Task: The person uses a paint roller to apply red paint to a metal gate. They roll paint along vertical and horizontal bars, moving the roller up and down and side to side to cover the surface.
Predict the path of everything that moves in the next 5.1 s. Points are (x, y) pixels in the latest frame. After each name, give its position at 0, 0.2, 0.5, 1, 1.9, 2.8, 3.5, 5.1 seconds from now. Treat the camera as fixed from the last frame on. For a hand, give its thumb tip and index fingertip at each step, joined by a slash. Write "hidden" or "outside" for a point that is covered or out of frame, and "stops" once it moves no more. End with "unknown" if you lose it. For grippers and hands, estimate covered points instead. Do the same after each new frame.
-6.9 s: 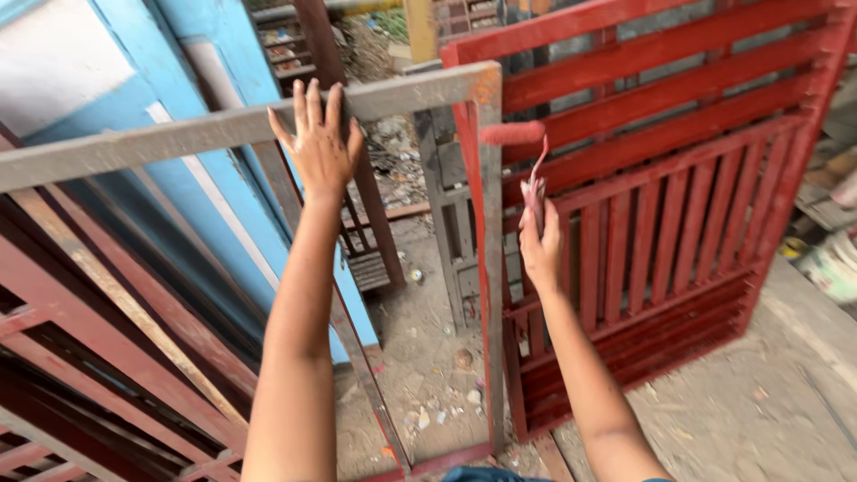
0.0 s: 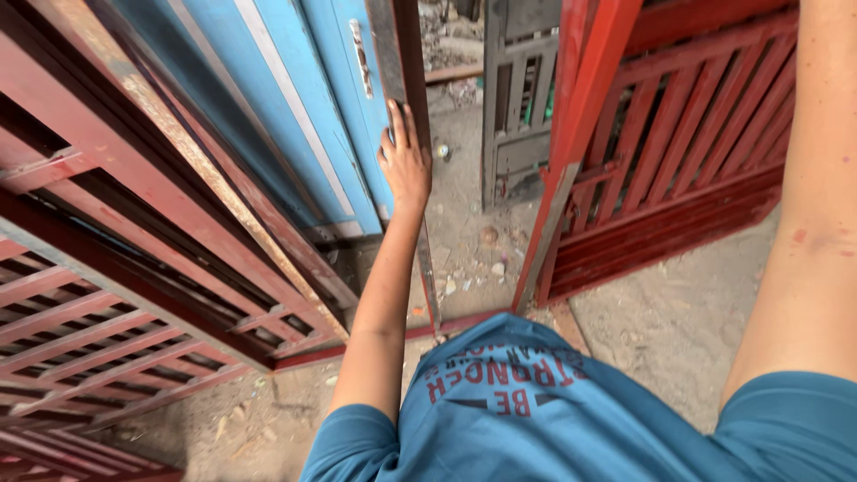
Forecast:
small red paint roller: hidden outside (526, 25) outside outside outside (600, 2) outside
left hand: (420, 141)/(400, 99) (422, 103)/(383, 77) (388, 21)/(363, 10) (380, 18)/(384, 32) (371, 33)/(369, 30) (369, 32)/(369, 25) (365, 36)/(370, 33) (372, 37)/(356, 39)

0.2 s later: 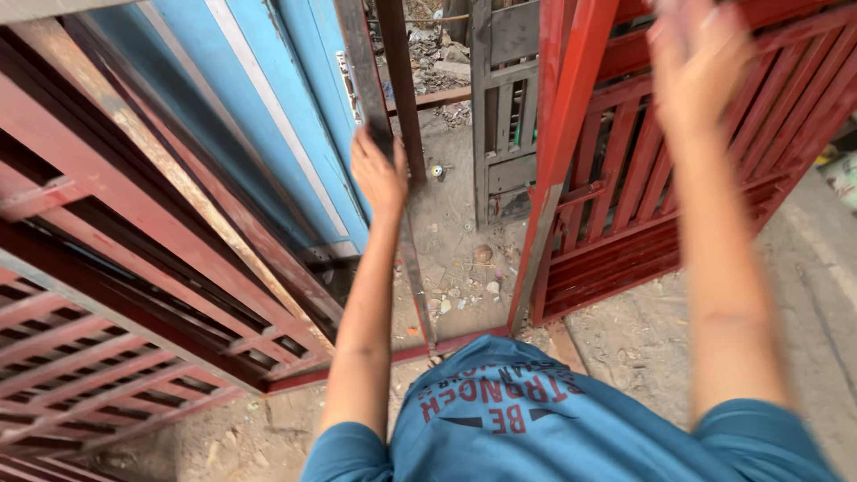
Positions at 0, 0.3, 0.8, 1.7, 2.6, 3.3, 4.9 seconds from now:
small red paint roller: (680, 16) (495, 58) (401, 31) (592, 14) (408, 36) (566, 35) outside
left hand: (400, 131)/(361, 108) (365, 55)/(342, 46) (356, 54)/(362, 65) (349, 67)/(349, 63) (348, 66)/(349, 59) (343, 70)/(350, 66) (350, 70)/(337, 72)
right hand: (642, 30)/outside (496, 92)/(515, 56) (404, 50)/(412, 16) (581, 38)/(593, 13) (409, 50)/(417, 16) (563, 29)/(576, 3) outside

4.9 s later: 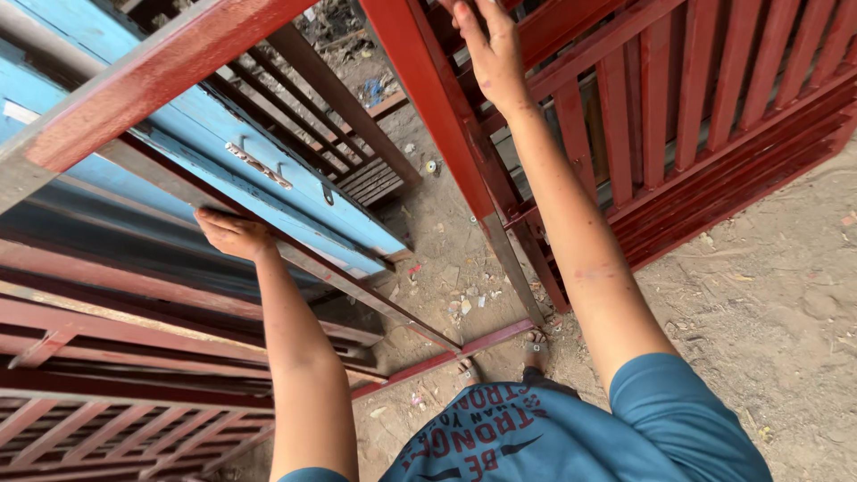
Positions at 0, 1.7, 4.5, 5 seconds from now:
small red paint roller: (451, 7) (492, 162) (325, 291) (306, 278)
left hand: (187, 205)/(194, 196) (160, 221)/(146, 218) unknown
right hand: outside (506, 163)/(511, 133) (326, 289)/(320, 267) unknown

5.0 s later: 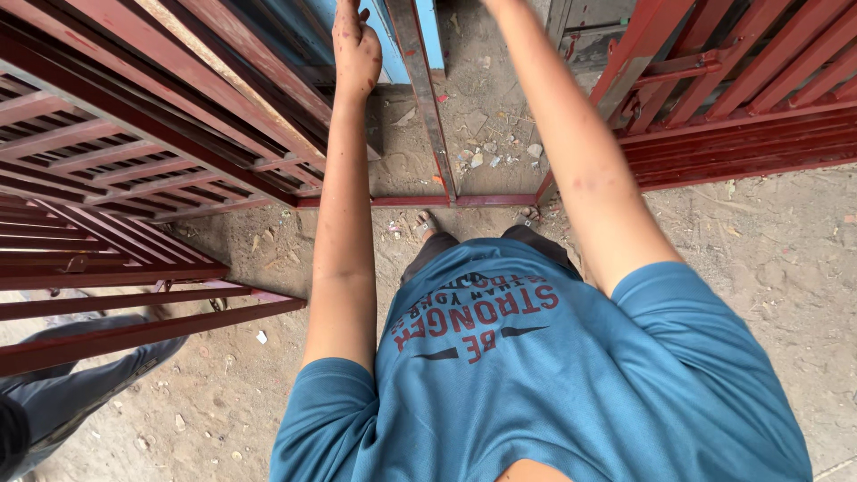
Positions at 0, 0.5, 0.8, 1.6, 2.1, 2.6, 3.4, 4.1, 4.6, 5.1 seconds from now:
small red paint roller: (454, 35) outside (457, 67) (374, 99) (364, 102) (342, 42) (352, 81) (359, 104) hidden hidden

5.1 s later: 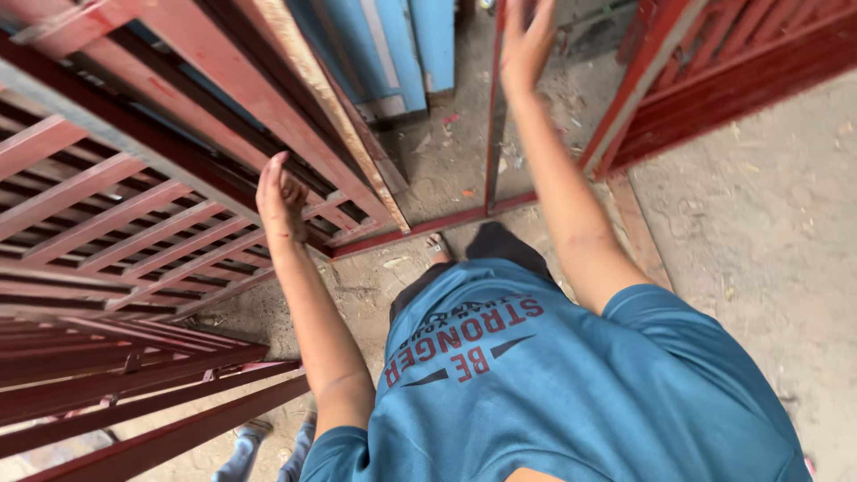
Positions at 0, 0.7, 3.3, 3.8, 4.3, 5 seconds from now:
small red paint roller: hidden (381, 98) (263, 64) hidden hidden (298, 129)
left hand: (279, 138)/(292, 138) (403, 110)/(379, 101) (272, 65)/(255, 55) unknown

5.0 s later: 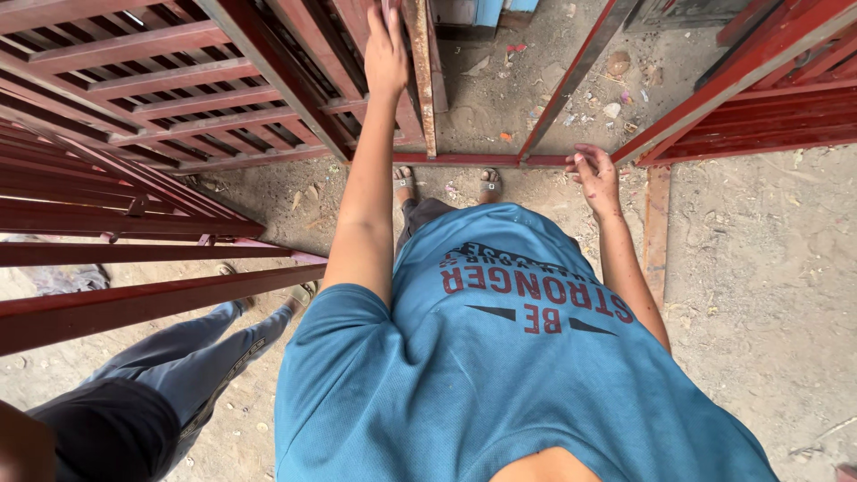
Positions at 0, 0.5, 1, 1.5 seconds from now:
small red paint roller: (390, 8) (409, 45) (438, 41) outside
left hand: outside (414, 44)/(404, 40) (450, 54)/(451, 45) (446, 22)/outside
right hand: (571, 140)/(568, 129) (616, 162)/(613, 151) (543, 126)/(536, 110) (448, 55)/(444, 13)

